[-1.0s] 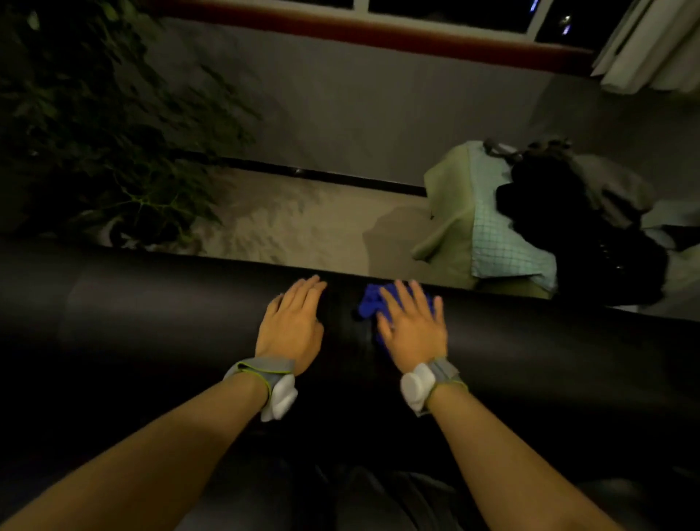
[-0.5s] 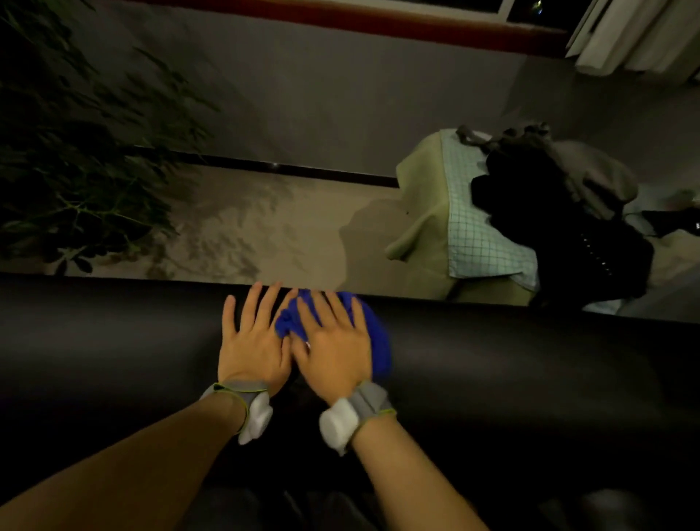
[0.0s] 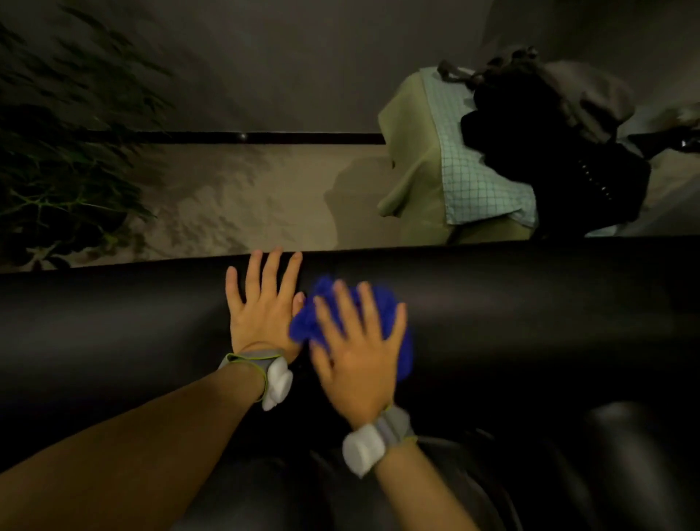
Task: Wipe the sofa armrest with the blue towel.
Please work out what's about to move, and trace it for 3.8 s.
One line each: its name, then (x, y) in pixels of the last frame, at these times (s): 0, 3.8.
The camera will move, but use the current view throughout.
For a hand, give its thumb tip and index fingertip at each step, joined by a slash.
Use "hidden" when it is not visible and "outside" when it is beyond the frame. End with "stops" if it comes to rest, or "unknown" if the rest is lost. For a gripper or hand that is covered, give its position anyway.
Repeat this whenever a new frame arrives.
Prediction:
blue towel: (352, 323) (497, 426)
right hand: (320, 340)/(326, 295) (497, 414)/(509, 406)

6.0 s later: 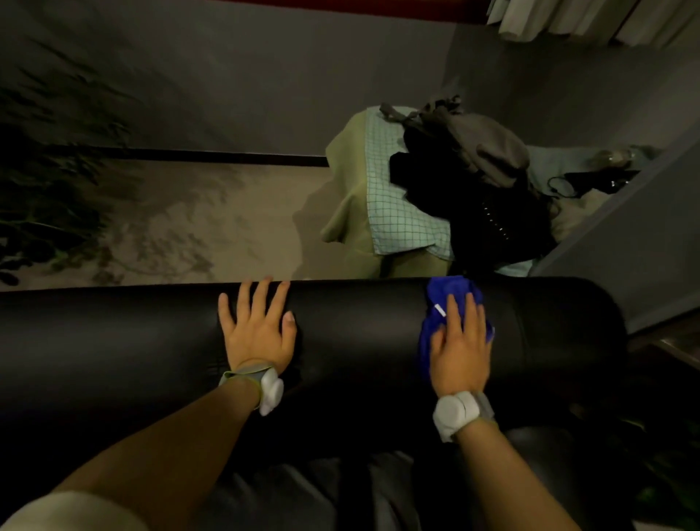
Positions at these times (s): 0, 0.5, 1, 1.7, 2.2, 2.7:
blue towel: (454, 315) (426, 350) (358, 357) (447, 402) (459, 379) (473, 354)
right hand: (441, 335)/(452, 301) (419, 380)/(427, 340) (362, 396)/(352, 349) (440, 398)/(466, 411) unknown

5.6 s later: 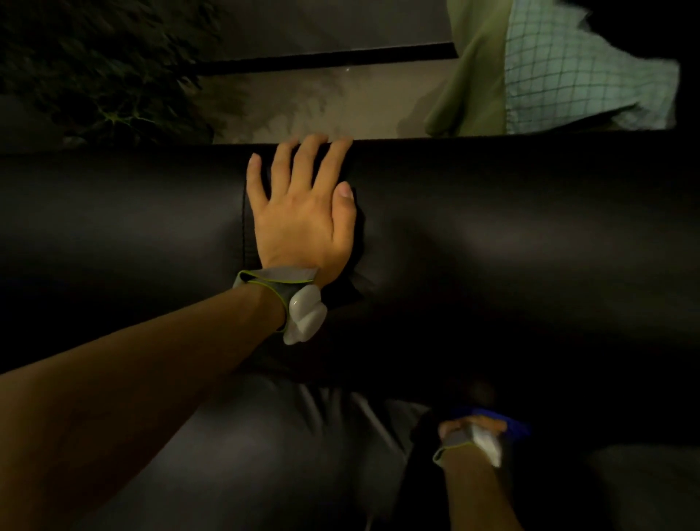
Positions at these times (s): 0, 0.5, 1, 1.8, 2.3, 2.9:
left hand: (338, 186)/(337, 141) (344, 181)/(341, 134) (342, 193)/(338, 149) outside outside outside

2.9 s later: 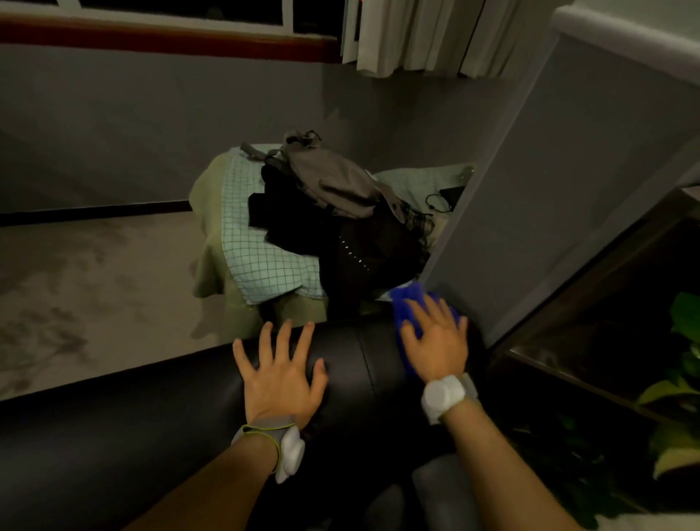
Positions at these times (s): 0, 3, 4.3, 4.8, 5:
blue towel: (420, 317) (436, 383) outside outside outside
left hand: (318, 364)/(306, 331) (312, 356)/(301, 322) (344, 411)/(335, 373) outside outside
right hand: (405, 326)/(407, 302) (407, 385)/(426, 362) outside outside outside

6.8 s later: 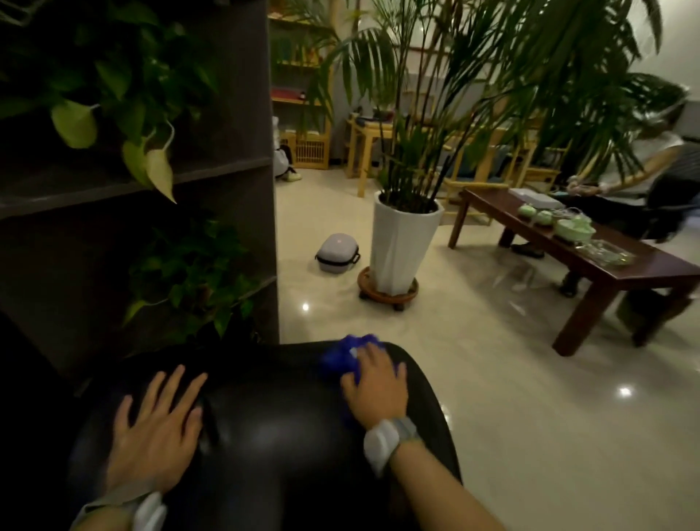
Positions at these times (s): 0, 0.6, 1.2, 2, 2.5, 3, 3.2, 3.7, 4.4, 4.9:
blue towel: (352, 359) (324, 351) (295, 362) (143, 367) (189, 371) (285, 365) (346, 353) (375, 345) (334, 369) (344, 392)
left hand: (195, 415)/(198, 387) (190, 410)/(193, 380) (186, 429)/(183, 377) (24, 353)/(29, 302) (38, 343)/(32, 304) (125, 349)/(112, 329) (239, 361)/(233, 340) (295, 363)/(280, 343) stops
right hand: (345, 375)/(354, 346) (314, 360)/(323, 340) (287, 377)/(294, 345) (144, 380)/(141, 348) (193, 390)/(193, 357) (283, 381)/(281, 350) (336, 369)/(339, 341) (368, 360)/(368, 334) (341, 395)/(327, 360) (353, 423)/(336, 382)

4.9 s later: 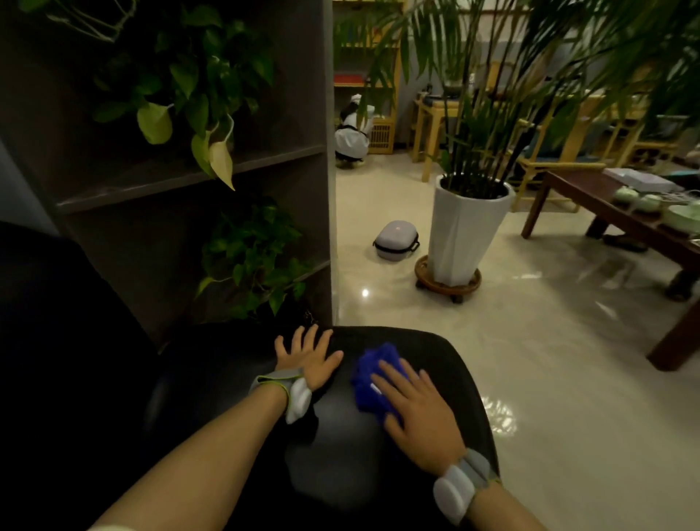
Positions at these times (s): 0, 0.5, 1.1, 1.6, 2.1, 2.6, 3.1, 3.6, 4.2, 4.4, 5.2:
blue towel: (381, 382) (373, 435) (392, 447) (388, 418) (274, 395) (209, 393) (160, 447) (135, 499) (198, 463) (266, 411) outside
left hand: (337, 351)/(324, 330) (331, 360)/(333, 344) (329, 396)/(321, 360) (223, 409)/(245, 353) (124, 371)/(145, 336) (138, 338)/(133, 304) (138, 334)/(136, 300) (127, 332)/(114, 315) (127, 340)/(118, 319) (170, 368)/(198, 330) (169, 433)/(233, 365)
right hand: (387, 413)/(373, 371) (382, 476)/(366, 426) (406, 487)/(398, 428) (392, 442)/(391, 392) (288, 418)/(271, 375) (220, 413)/(203, 374) (184, 490)/(156, 455) outside/(128, 499) (211, 519)/(200, 453) (242, 456)/(259, 401) outside

